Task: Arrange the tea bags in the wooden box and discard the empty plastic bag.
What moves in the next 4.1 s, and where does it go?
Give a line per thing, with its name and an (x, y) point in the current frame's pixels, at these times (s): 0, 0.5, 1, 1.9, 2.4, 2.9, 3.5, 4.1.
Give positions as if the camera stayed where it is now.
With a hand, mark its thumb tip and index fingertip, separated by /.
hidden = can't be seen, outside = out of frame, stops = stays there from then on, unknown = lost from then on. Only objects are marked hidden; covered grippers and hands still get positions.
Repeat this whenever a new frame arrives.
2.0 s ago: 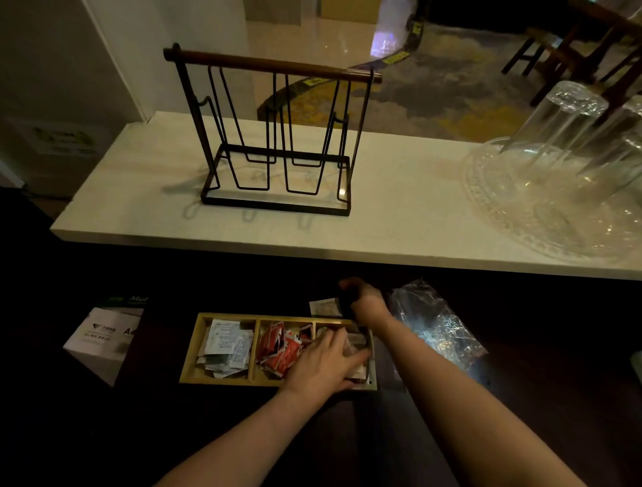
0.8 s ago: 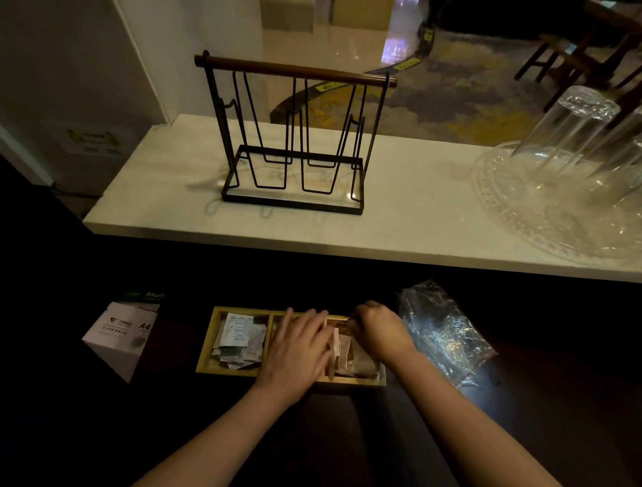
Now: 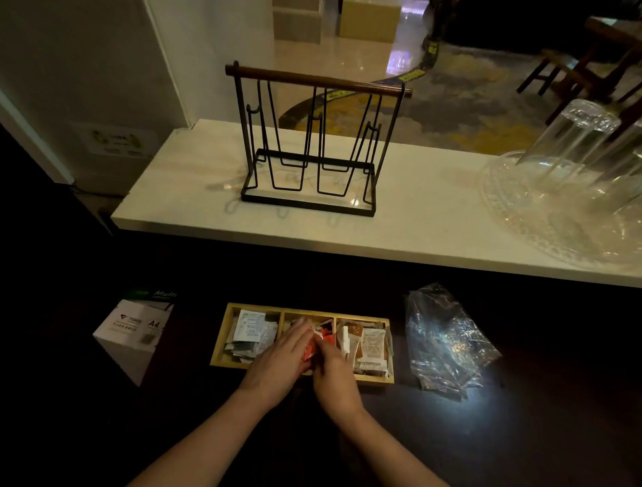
clear plastic bag: (448, 340) (448, 340) (448, 340) (448, 340) (450, 334) (441, 320) (341, 315) (325, 372)
left hand: (311, 358)/(313, 318) (268, 347)/(263, 337) (277, 348)/(268, 324) (359, 386)/(368, 343) (377, 380)/(384, 341) (393, 371)/(396, 342) (335, 313)/(333, 304) (313, 331)/(319, 327)
right hand: (318, 363)/(310, 331) (304, 355)/(319, 321) (373, 354)/(384, 327) (392, 361)/(426, 332) (445, 358)/(438, 338) (449, 364)/(437, 349) (313, 387)/(312, 334) (324, 302)/(330, 293)

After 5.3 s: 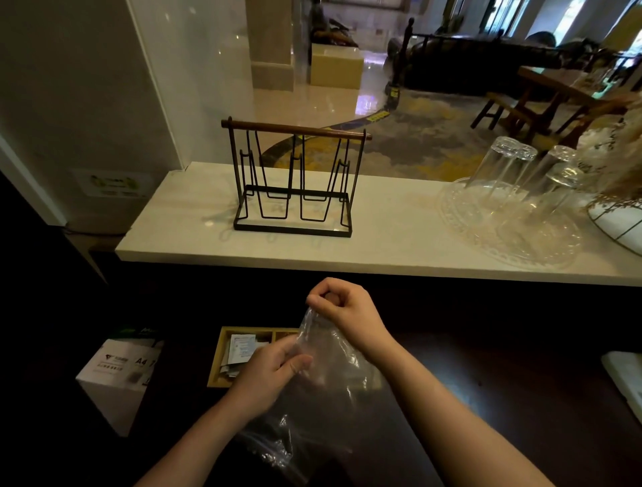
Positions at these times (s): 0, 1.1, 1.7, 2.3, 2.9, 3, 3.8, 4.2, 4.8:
clear plastic bag: (316, 392) (306, 361) (319, 358) (330, 349) (331, 364) (333, 362) (357, 321) (482, 456) outside
left hand: (315, 353)/(319, 347) (279, 323)/(287, 337) (287, 315)/(296, 336) (304, 330)/(316, 326) (308, 333)/(321, 339) (323, 363)/(323, 352) (332, 357)/(332, 346) (420, 418)/(422, 414) outside/(513, 486)
right hand: (308, 296)/(307, 302) (347, 317)/(352, 328) (352, 322)/(343, 322) (340, 355)/(337, 356) (376, 360)/(363, 366) (374, 355)/(359, 360) (330, 357)/(326, 357) (449, 479)/(445, 483) outside

